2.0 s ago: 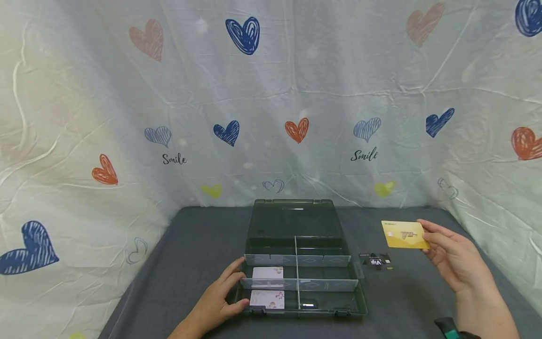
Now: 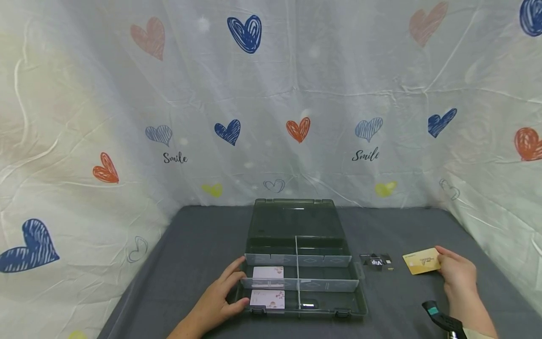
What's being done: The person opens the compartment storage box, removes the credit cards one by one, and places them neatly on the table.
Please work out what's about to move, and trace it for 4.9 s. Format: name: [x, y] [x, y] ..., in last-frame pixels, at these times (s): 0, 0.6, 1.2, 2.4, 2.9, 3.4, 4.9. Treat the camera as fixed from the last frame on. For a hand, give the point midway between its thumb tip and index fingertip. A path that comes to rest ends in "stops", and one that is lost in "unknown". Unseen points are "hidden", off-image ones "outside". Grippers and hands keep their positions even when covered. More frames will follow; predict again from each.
left hand: [249, 290] [249, 290] [248, 290] [249, 292] [247, 281] [244, 278] [243, 279]
right hand: [439, 252] [433, 256] [434, 259] [409, 235] [381, 234] [341, 241] [272, 272]

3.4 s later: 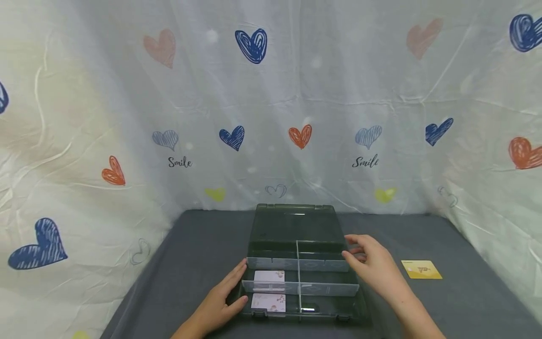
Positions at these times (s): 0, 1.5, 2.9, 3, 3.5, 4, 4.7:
pale pink card with black stripe: [269, 280] [264, 279] [256, 273] [255, 273] [255, 273] [267, 264] [301, 266]
right hand: [342, 245] [273, 275] [259, 267] [258, 267] [257, 265] [276, 257] [313, 257]

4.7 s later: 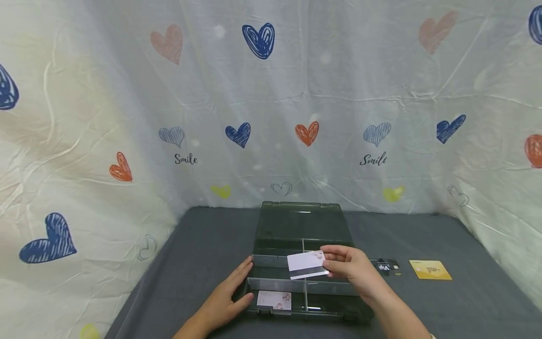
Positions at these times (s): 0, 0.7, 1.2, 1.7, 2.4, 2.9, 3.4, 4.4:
pale pink card with black stripe: [307, 265] [354, 262] [381, 270] [400, 293] [397, 301] stops
right hand: [320, 255] [364, 255] [391, 262] [409, 287] [404, 297] [405, 299] unknown

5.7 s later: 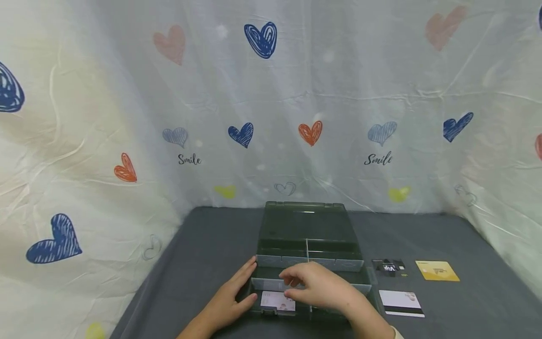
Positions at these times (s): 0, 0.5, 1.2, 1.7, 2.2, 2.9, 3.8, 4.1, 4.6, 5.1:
pale pink illustrated card: [278, 301] [275, 300] [269, 300] [268, 299] [267, 298] [262, 295] [290, 280] [302, 272] [333, 260] [369, 249]
right hand: [280, 287] [279, 296] [274, 297] [271, 299] [271, 293] [263, 287] [302, 273] [316, 262] [344, 250] [380, 241]

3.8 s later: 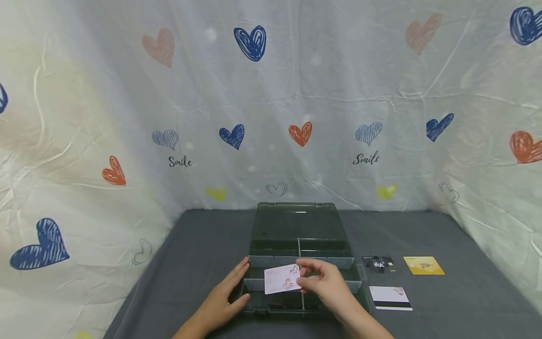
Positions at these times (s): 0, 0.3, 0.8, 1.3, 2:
pale pink illustrated card: [283, 279] [294, 271] [324, 258] [358, 245] [412, 255]
right hand: [294, 271] [308, 261] [335, 247] [368, 238] [418, 249]

